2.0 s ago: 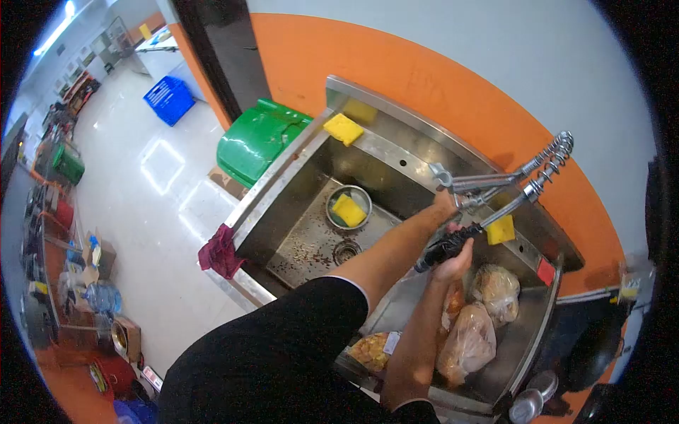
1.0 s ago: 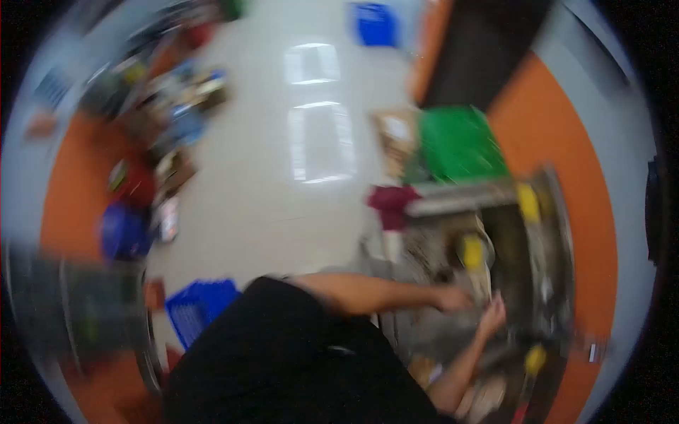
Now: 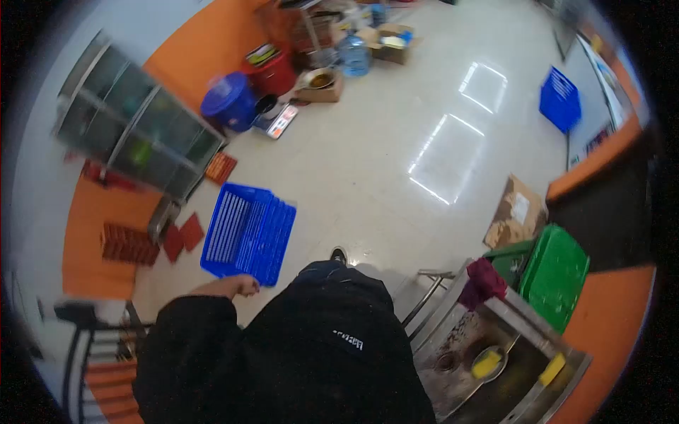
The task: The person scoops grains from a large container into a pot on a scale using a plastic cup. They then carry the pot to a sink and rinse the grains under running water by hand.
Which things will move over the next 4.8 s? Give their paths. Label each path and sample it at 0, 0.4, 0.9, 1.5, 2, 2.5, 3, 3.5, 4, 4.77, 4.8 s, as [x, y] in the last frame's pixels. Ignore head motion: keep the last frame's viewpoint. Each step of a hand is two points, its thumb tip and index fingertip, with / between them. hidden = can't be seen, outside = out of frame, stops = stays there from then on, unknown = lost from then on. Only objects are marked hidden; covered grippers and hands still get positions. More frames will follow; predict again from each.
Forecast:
clear plastic measuring jug: [220, 87] [220, 87] [220, 87] [220, 87] [220, 87] [220, 87] [220, 87] [220, 87] [218, 84] [206, 98] [206, 98]
steel tray with green plate: [262, 54] [262, 54] [262, 54] [262, 54] [262, 54] [262, 54] [262, 54] [262, 54] [261, 55] [251, 67] [250, 68]
left hand: [251, 293]/[258, 292] [267, 286]/[270, 283] [261, 288]/[263, 286] [254, 214]/[259, 216] [231, 153]/[232, 156] [265, 170]/[267, 178] [247, 103]/[251, 109] [240, 93]/[238, 96] [226, 82]/[223, 85] [219, 99]/[213, 104] [220, 99]/[215, 104]
right hand: [519, 403]/[518, 403] [529, 351]/[532, 351] [515, 314]/[521, 315] [481, 278]/[489, 282] [382, 195]/[389, 200] [349, 90]/[356, 92] [349, 112]/[356, 115] [284, 66]/[289, 68] [265, 59]/[265, 61] [260, 66]/[260, 65] [259, 67]/[259, 66]

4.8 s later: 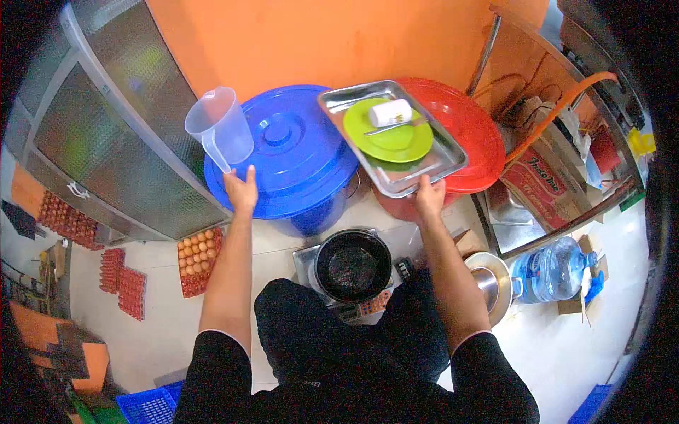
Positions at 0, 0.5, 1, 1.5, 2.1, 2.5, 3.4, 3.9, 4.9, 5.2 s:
steel tray with green plate: [392, 135] [348, 122] [315, 121] [312, 126] stops
red bucket lid: [440, 134] [440, 134] [440, 134] [435, 132] [435, 85] [442, 73] [476, 90] [509, 106] [511, 221] [455, 165]
large red bucket: [416, 198] [416, 198] [416, 198] [416, 198] [416, 198] [416, 198] [434, 152] [440, 170] [436, 179] [433, 194]
left hand: [251, 166]/[230, 167] [255, 167]/[237, 164] [261, 167]/[248, 164] [300, 180]/[294, 154] [293, 174]/[279, 157] [291, 167]/[273, 150] [417, 187]/[404, 172] [407, 212]/[395, 192] [405, 188]/[390, 185] [313, 245]/[310, 240]
right hand: [421, 173]/[424, 168] [349, 154]/[358, 154] [340, 146]/[342, 150] [440, 189]/[439, 173] [493, 108]/[492, 97] [497, 94]/[498, 82] [516, 119]/[518, 104] [535, 113]/[536, 106] [507, 146]/[514, 138] [452, 186]/[453, 181]

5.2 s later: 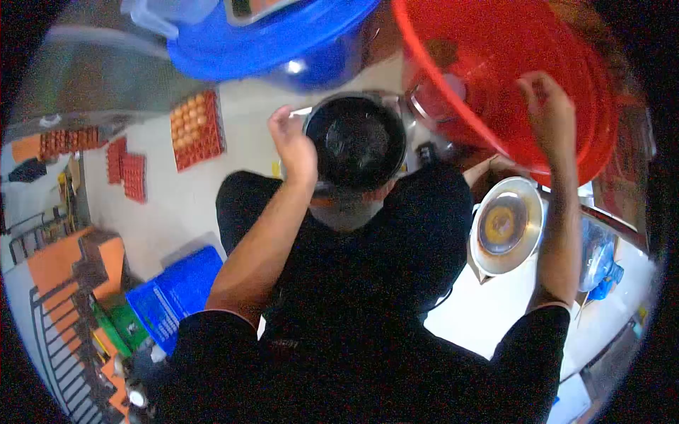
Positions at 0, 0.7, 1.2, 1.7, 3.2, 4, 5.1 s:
large red bucket: [488, 79] [451, 80] [457, 85] [460, 76] [510, 71] [511, 70] [499, 64]
translucent plastic cup: [478, 65] [478, 65] [478, 65] [478, 65] [478, 65] [452, 90] [486, 95]
left hand: [293, 116]/[290, 109] [333, 184]/[336, 183] [320, 179]/[324, 180] [367, 179]/[372, 180] [426, 69]/[408, 45] [423, 73]/[409, 42] [417, 78]/[404, 43]
right hand: [526, 83]/[527, 77] [485, 95]/[486, 95] [496, 97]/[497, 99] [502, 97]/[503, 96] [465, 138]/[473, 138] [440, 96]/[439, 84] [491, 87]/[499, 75]

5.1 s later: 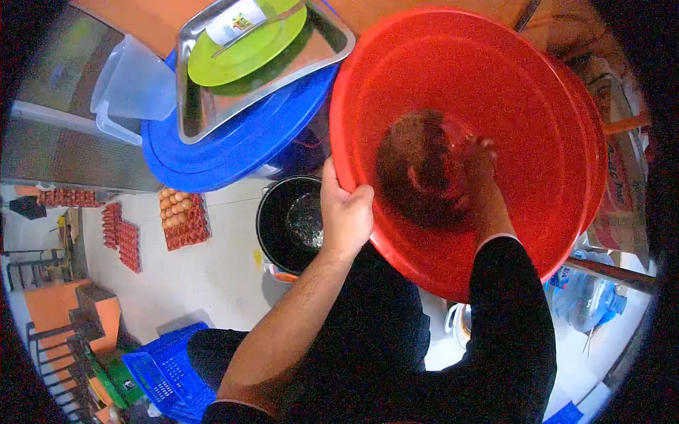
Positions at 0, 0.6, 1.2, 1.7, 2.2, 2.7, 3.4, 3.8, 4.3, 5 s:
large red bucket: [458, 152] [462, 152] [463, 152] [461, 152] [461, 153] [467, 143] [474, 132] [476, 129] [468, 162] [468, 162]
translucent plastic cup: [463, 161] [457, 156] [451, 148] [429, 142] [430, 118] [399, 177] [433, 161] [465, 144] [273, 235] [281, 230]
left hand: [367, 187]/[352, 147] [363, 190]/[348, 149] [360, 193]/[345, 154] [358, 193]/[345, 156] [357, 194]/[345, 153] [370, 174]/[357, 144] [380, 154]/[367, 141] [367, 148]/[372, 149] [189, 252]/[189, 246] [169, 269]/[165, 265]
right hand: [467, 151]/[474, 137] [460, 140]/[466, 129] [448, 144]/[454, 127] [432, 147]/[439, 123] [419, 126]/[428, 104] [398, 183]/[392, 162] [458, 157]/[443, 147] [513, 156]/[485, 147] [273, 247]/[287, 218] [299, 252]/[264, 238]

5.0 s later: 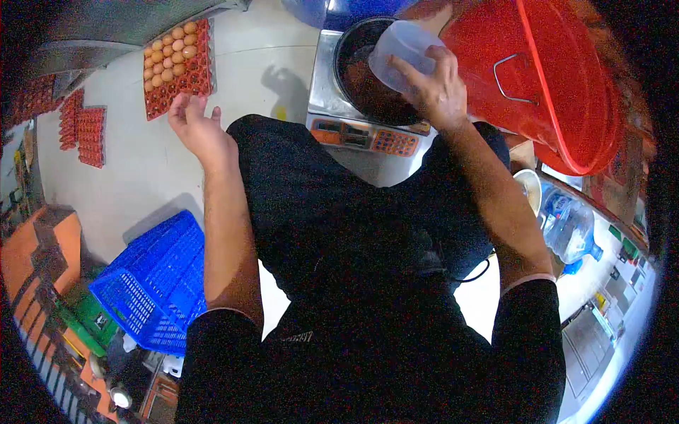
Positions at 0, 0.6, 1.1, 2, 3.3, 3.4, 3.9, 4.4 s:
large red bucket: [525, 83] [525, 83] [525, 83] [535, 72] [533, 62] [534, 65] [526, 58] [526, 43]
translucent plastic cup: [405, 57] [415, 63] [604, 113] [589, 163] [516, 73] [514, 70] [487, 28] outside
left hand: [195, 97]/[183, 97] [210, 71]/[191, 68] [531, 48]/[507, 13] [524, 60]/[519, 34] [509, 75]/[503, 53] [513, 79]/[505, 54] [515, 70]/[502, 46] [532, 55]/[527, 35]
right hand: [410, 89]/[392, 57] [424, 96]/[413, 62] [606, 130]/[626, 141] [570, 174]/[600, 188] [506, 71]/[528, 69] [502, 67]/[524, 70] [483, 24]/[496, 34] [508, 11]/[497, 7]

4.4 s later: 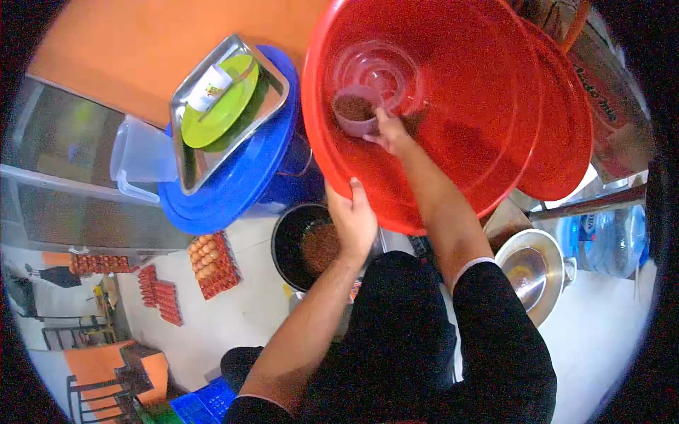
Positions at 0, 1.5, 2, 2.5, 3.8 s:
large red bucket: [421, 111] [459, 138] [460, 137] [460, 137] [417, 114]
translucent plastic cup: [358, 110] hidden hidden [303, 259] [435, 116]
left hand: [356, 177]/[342, 161] [355, 135]/[360, 130] unknown
right hand: [374, 106]/[373, 106] [308, 258]/[282, 255] unknown

